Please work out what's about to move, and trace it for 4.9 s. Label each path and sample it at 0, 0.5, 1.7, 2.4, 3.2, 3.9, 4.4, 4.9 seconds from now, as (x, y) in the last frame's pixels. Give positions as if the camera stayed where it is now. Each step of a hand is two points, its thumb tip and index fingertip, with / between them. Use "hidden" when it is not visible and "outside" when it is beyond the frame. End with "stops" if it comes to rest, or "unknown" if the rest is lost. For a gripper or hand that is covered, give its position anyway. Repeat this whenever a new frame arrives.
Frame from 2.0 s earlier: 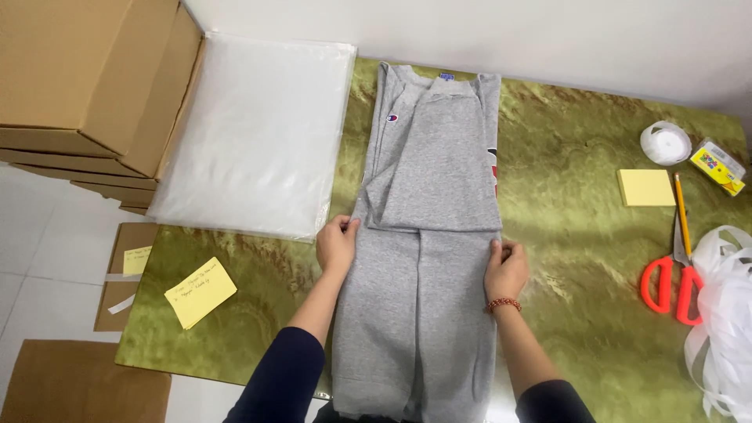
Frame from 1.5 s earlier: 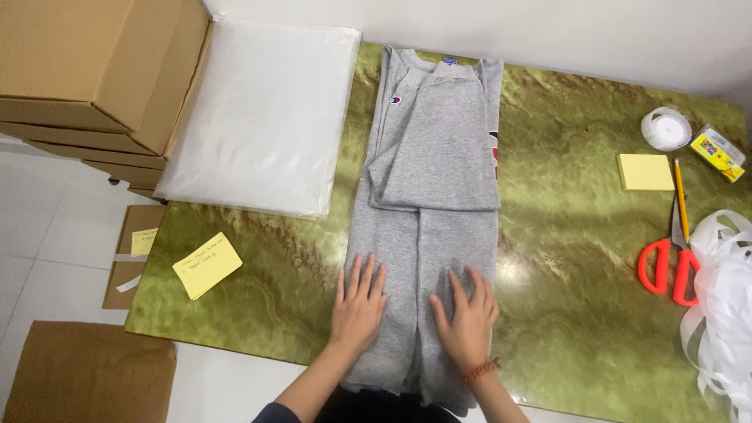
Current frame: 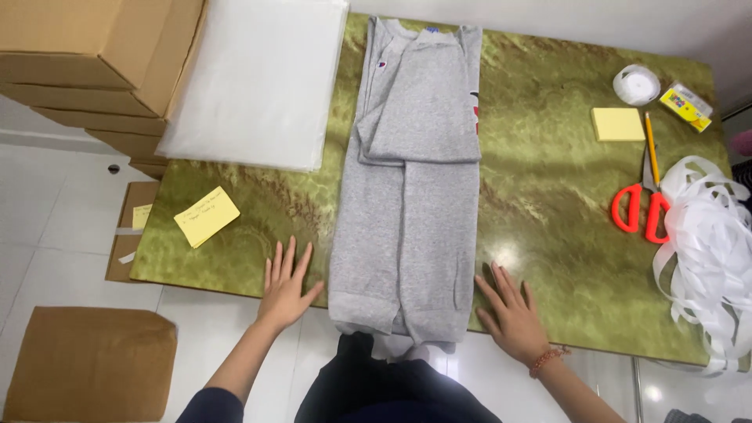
gray XFL sweatshirt: (409, 182) (413, 182) (415, 149) (413, 150) (406, 197) (398, 237) stops
left hand: (321, 284)/(312, 243) (344, 287)/(361, 271) (364, 202)/(348, 194) (342, 253)/(369, 222) (341, 226)/(337, 229) (339, 224)/(322, 214) (346, 245)/(324, 214) (375, 312)/(378, 265)
right hand: (478, 311)/(474, 275) (463, 304)/(456, 290) (463, 218)/(474, 211) (452, 272)/(452, 229) (484, 248)/(478, 246) (454, 223)/(463, 220) (433, 260)/(443, 224) (422, 295)/(423, 253)

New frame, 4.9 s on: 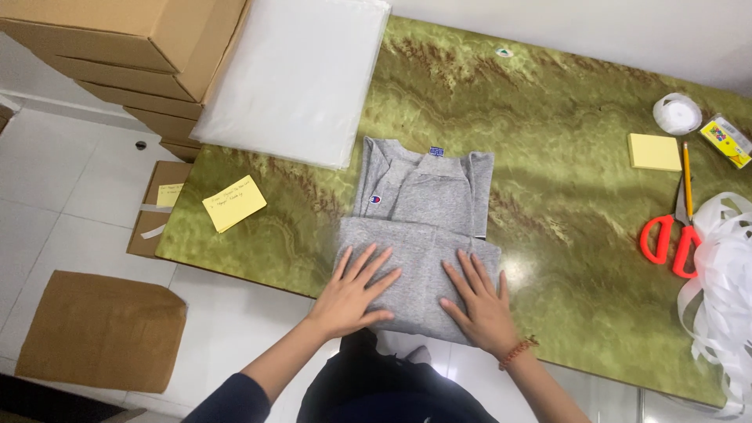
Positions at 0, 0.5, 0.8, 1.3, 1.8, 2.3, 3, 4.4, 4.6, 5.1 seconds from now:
gray XFL sweatshirt: (421, 242) (423, 244) (425, 240) (428, 195) (419, 201) (418, 205) stops
left hand: (394, 318)/(401, 271) (332, 309)/(352, 280) (330, 290)/(352, 266) (356, 154)/(354, 164) (337, 180)/(343, 189) (358, 226)/(338, 240) (419, 212)/(426, 194) (411, 211)/(417, 186) (386, 193)/(384, 165) (404, 219)/(407, 191)
right hand: (441, 305)/(446, 264) (464, 348)/(468, 297) (492, 326)/(490, 294) (505, 172)/(511, 169) (494, 187)/(498, 193) (479, 229)/(488, 251) (435, 210)/(441, 190) (426, 183)/(431, 169) (465, 188)/(470, 173) (411, 216)/(421, 192)

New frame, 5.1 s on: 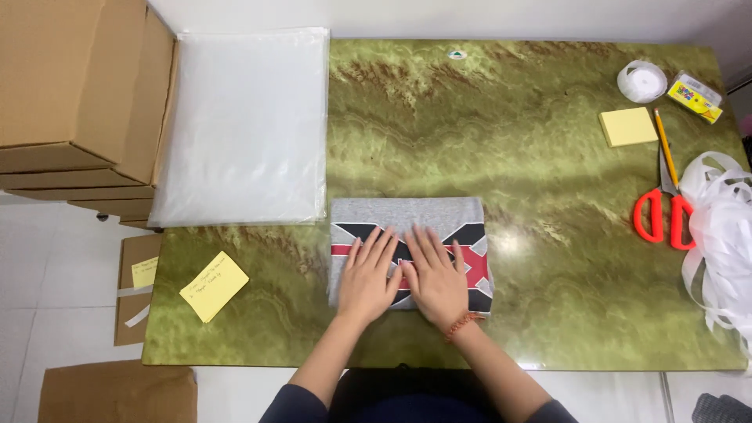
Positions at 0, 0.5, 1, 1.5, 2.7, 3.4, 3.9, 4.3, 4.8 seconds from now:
gray XFL sweatshirt: (409, 254) (415, 248) (463, 284) (434, 245) (431, 251) stops
left hand: (399, 267)/(395, 235) (397, 272)/(376, 239) (499, 299)/(504, 286) (457, 223)/(446, 194) (431, 259)/(434, 226) (420, 265)/(423, 234) (421, 259)/(427, 233) (379, 227)/(360, 199) (420, 236)/(416, 202)
right hand: (405, 262)/(410, 233) (505, 269)/(524, 246) (547, 276)/(569, 255) (539, 260)/(559, 237) (437, 248)/(435, 216) (426, 261)/(425, 231) (433, 257)/(434, 228) (500, 214)/(514, 200) (431, 228)/(438, 198)

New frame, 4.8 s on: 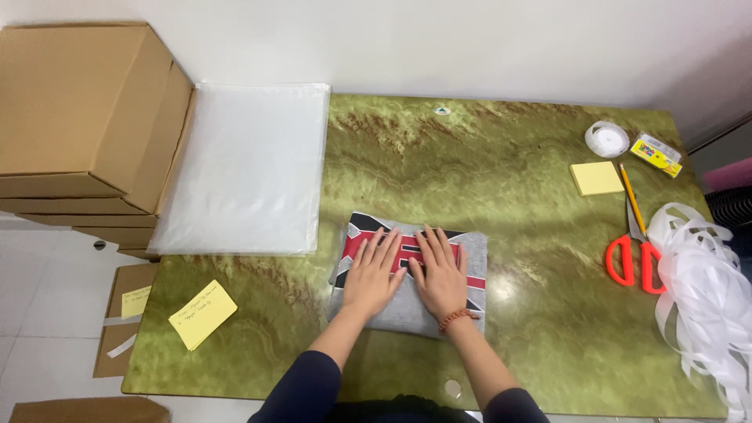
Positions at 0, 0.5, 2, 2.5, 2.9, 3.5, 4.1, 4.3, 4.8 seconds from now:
gray XFL sweatshirt: (409, 276) (409, 276) (430, 134) (432, 139) stops
clear plastic zip bag: (247, 168) (247, 168) (247, 168) (250, 164) (296, 181) (374, 236) (345, 242) (341, 242) (339, 241)
left hand: (402, 267)/(398, 234) (379, 268)/(370, 237) (330, 207)/(319, 185) (304, 202)/(303, 184) (363, 225)/(375, 205) (348, 317)/(358, 311) (387, 317)/(396, 303) (405, 345)/(406, 319) (401, 329)/(394, 331)
right hand: (413, 259)/(419, 231) (448, 253)/(465, 227) (441, 186)/(435, 153) (433, 212)/(442, 181) (428, 241)/(431, 227) (504, 263)/(503, 261) (409, 314)/(409, 324) (409, 308)/(405, 327) (395, 323)/(402, 339)

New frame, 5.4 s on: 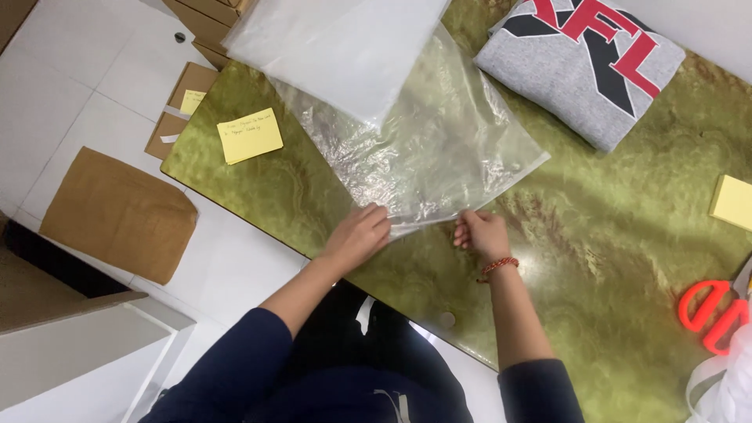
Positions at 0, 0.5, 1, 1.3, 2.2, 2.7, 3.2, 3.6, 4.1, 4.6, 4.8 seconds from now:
gray XFL sweatshirt: (580, 65) (580, 65) (580, 65) (580, 65) (580, 65) (580, 65) (580, 65) (578, 58) (587, 77) (566, 179) (553, 216)
clear plastic zip bag: (405, 135) (402, 125) (403, 128) (403, 128) (409, 120) (425, 137) (370, 94) (341, 103) (360, 76) (403, 68) (425, 73)
left hand: (387, 234)/(383, 232) (347, 219)/(339, 216) (401, 227)/(399, 215) (395, 225)/(401, 216) (415, 184)/(411, 184) (410, 186)/(412, 182) (400, 155)/(419, 146) (360, 168)/(405, 122) (391, 147)/(417, 98) (432, 132)/(471, 95) (435, 152)/(468, 119)
right hand: (462, 215)/(457, 223) (520, 188)/(511, 194) (515, 189)/(509, 196) (510, 179)/(506, 195) (413, 197)/(421, 186) (386, 122)/(393, 80) (420, 143)/(424, 139) (567, 71)/(583, 48) (565, 93)/(578, 74) (541, 210)/(556, 191) (521, 255)/(540, 235)

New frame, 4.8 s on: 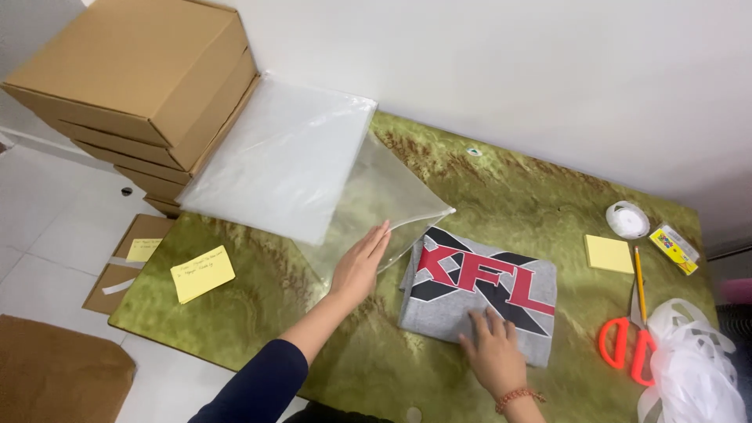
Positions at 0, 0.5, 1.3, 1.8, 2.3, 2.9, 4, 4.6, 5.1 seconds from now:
gray XFL sweatshirt: (479, 295) (477, 305) (439, 347) (416, 349) (407, 341) (407, 302) (405, 288) (440, 324) (443, 306)
clear plastic zip bag: (347, 206) (332, 200) (372, 222) (365, 220) (359, 210) (353, 204) (358, 197) (409, 226) (401, 212)
left hand: (368, 262)/(387, 233) (366, 269)/(366, 257) (382, 295)/(405, 279) (382, 313)/(392, 290) (354, 297)/(352, 276) (358, 301)/(354, 272) (413, 288)/(413, 252) (457, 338)/(467, 299) (378, 324)/(384, 307)
right hand: (462, 337)/(472, 314) (450, 281)/(465, 244) (412, 317)/(422, 282) (431, 318)/(443, 296) (416, 338)/(429, 314) (418, 296)/(434, 303) (442, 313)/(451, 289) (484, 349)/(493, 323) (508, 346)/(507, 344)

